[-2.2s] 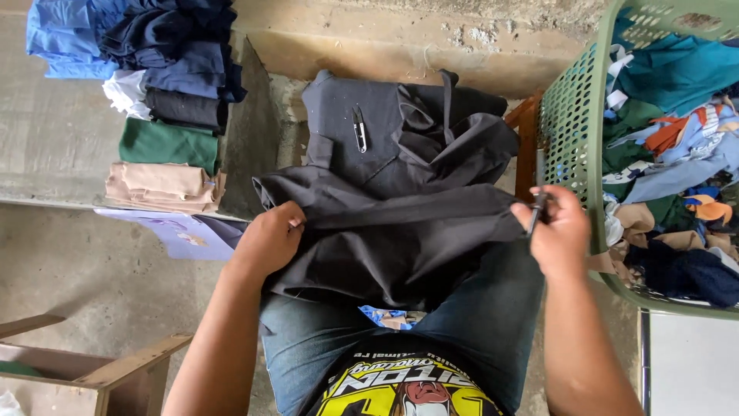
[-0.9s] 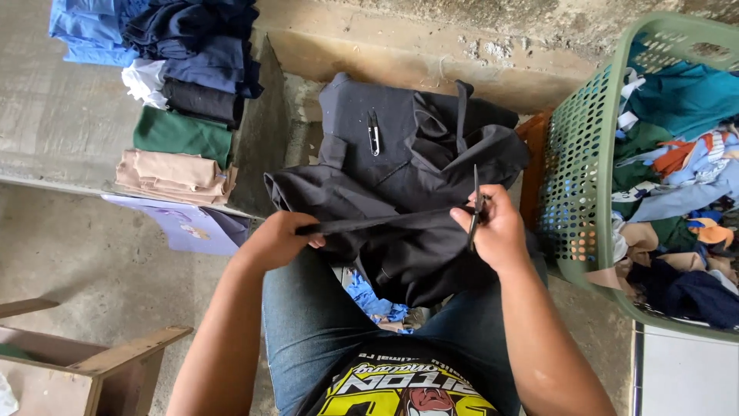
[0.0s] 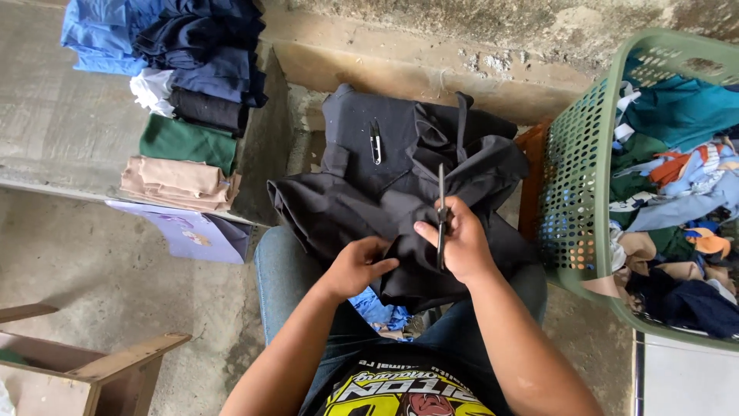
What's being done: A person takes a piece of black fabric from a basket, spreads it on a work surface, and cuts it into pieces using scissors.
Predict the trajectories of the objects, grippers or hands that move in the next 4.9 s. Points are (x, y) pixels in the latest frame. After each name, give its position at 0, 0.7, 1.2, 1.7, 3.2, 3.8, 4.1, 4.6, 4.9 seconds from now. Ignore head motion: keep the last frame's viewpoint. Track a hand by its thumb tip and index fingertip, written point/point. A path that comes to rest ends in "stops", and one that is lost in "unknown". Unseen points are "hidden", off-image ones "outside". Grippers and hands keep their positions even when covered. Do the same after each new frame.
large black-handled scissors: (441, 217) (447, 249) (469, 243) (470, 255) (465, 300) (451, 297) (450, 295) (440, 297) (441, 300)
left hand: (394, 256)/(390, 250) (355, 269)/(358, 269) (392, 274)/(398, 262) (398, 288)/(403, 258) (395, 303)/(400, 274) (405, 301)/(408, 273) (406, 297)/(407, 270) (404, 297)/(404, 276) (406, 300)/(406, 279)
right hand: (418, 225)/(434, 210) (416, 254)/(420, 237) (438, 249)/(442, 236) (449, 267)/(447, 235) (459, 341)/(445, 297) (444, 340)/(428, 293) (442, 338)/(427, 293) (438, 340)/(413, 294) (438, 340)/(417, 296)

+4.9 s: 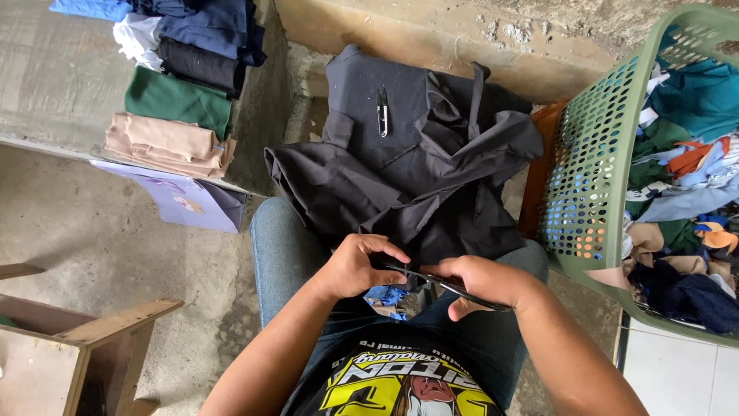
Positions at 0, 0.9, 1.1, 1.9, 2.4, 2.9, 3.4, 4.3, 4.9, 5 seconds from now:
large black-handled scissors: (445, 283) (448, 290) (452, 287) (459, 293) (457, 295) (448, 297) (444, 297) (451, 298) stops
left hand: (408, 282)/(409, 260) (413, 286)/(414, 257) (413, 288)/(416, 256) (410, 292)/(419, 265) (418, 291)/(421, 265) (413, 286)/(413, 273) (407, 278)/(410, 269) (395, 280)/(409, 253) (397, 301)/(416, 274) (397, 303)/(417, 276)
right hand: (441, 325)/(419, 278) (449, 331)/(428, 288) (453, 329)/(436, 292) (462, 338)/(435, 287) (458, 339)/(428, 289) (453, 347)/(424, 296) (446, 343)/(443, 305) (440, 346)/(443, 302) (444, 349)/(440, 306) (447, 349)/(439, 307)

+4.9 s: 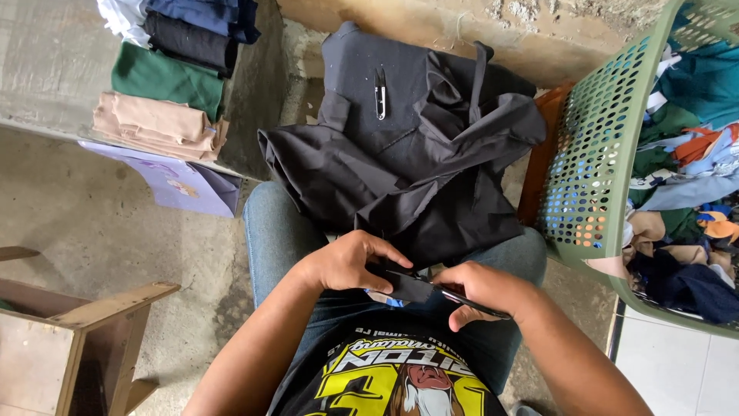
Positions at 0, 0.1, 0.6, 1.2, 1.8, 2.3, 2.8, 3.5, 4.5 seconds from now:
large black-handled scissors: (448, 292) (448, 292) (448, 294) (448, 293) (450, 294) (447, 298) (439, 300) (429, 298) (474, 229)
left hand: (392, 289)/(413, 262) (392, 291)/(413, 264) (392, 292)/(412, 265) (391, 294)/(413, 265) (390, 298)/(415, 263) (394, 297)/(419, 260) (399, 283)/(418, 238) (397, 284)/(418, 234) (402, 281)/(414, 240)
right hand: (440, 338)/(437, 294) (442, 338)/(435, 296) (439, 336)/(452, 304) (440, 335)/(446, 302) (449, 348)/(434, 298) (434, 340)/(429, 294) (419, 336)/(439, 306) (408, 326)/(430, 307) (437, 240)/(446, 223)

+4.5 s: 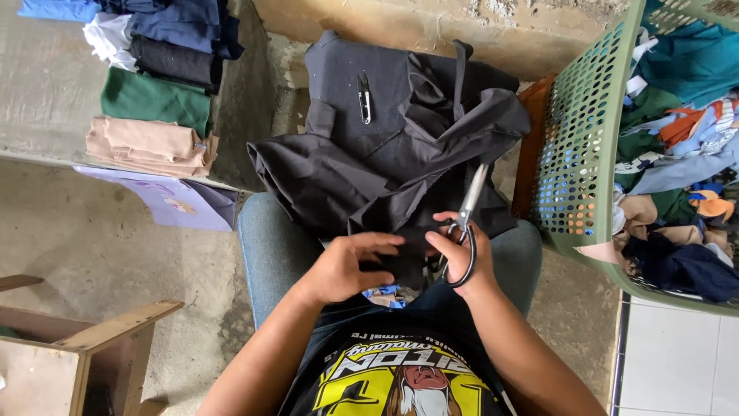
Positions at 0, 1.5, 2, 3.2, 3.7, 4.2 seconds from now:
large black-handled scissors: (463, 224) (482, 217) (492, 222) (428, 253) (432, 244) (427, 255)
left hand: (393, 281)/(403, 239) (377, 266)/(373, 245) (310, 184)/(321, 180) (372, 215)/(378, 219) (377, 220)/(372, 219) (373, 230)/(352, 215)
right hand: (428, 238)/(436, 220) (440, 224)/(457, 206) (456, 226)/(469, 210) (395, 266)/(405, 246) (398, 253)/(409, 233) (410, 269)/(410, 262)

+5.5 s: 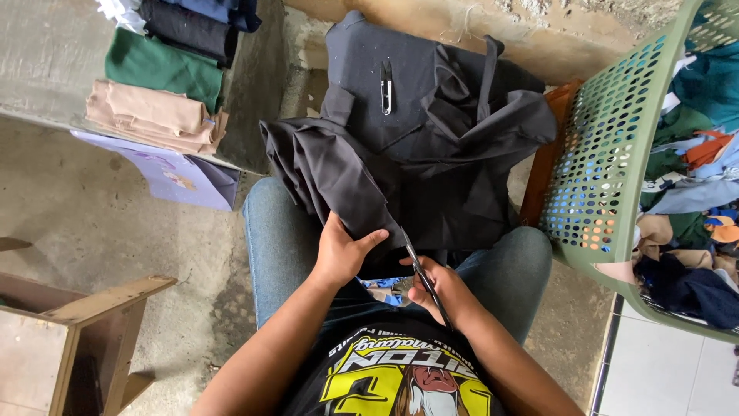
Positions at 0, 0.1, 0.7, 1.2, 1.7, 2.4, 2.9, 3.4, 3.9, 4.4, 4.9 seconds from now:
right hand: (403, 291)/(401, 265) (403, 290)/(400, 264) (401, 282)/(398, 267) (401, 279)/(400, 272) (399, 278)/(403, 277) stops

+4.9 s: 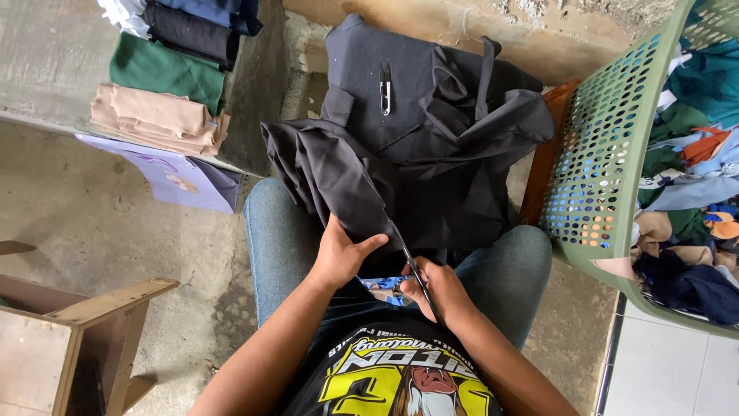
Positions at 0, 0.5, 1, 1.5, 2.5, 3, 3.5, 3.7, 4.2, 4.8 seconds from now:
large black-handled scissors: (415, 269) (414, 269) (418, 268) (414, 267) (437, 236) (433, 249) (423, 267) (426, 264) (418, 247) (421, 277)
left hand: (389, 235)/(358, 207) (390, 235)/(358, 205) (390, 234)/(358, 204) (390, 236)/(357, 202) (380, 223)/(392, 233) (369, 212)/(365, 209) (371, 206)/(370, 211) (370, 203)/(370, 208) (381, 212)/(369, 209) (387, 228)/(360, 209)
right hand: (396, 284)/(404, 276) (396, 283)/(405, 278) (397, 287)/(409, 277) (395, 285)/(405, 274) (403, 248)/(418, 229) (398, 266)/(410, 243) (410, 279)/(409, 283) (410, 268)/(411, 260) (406, 256)/(408, 252) (393, 283)/(408, 277)

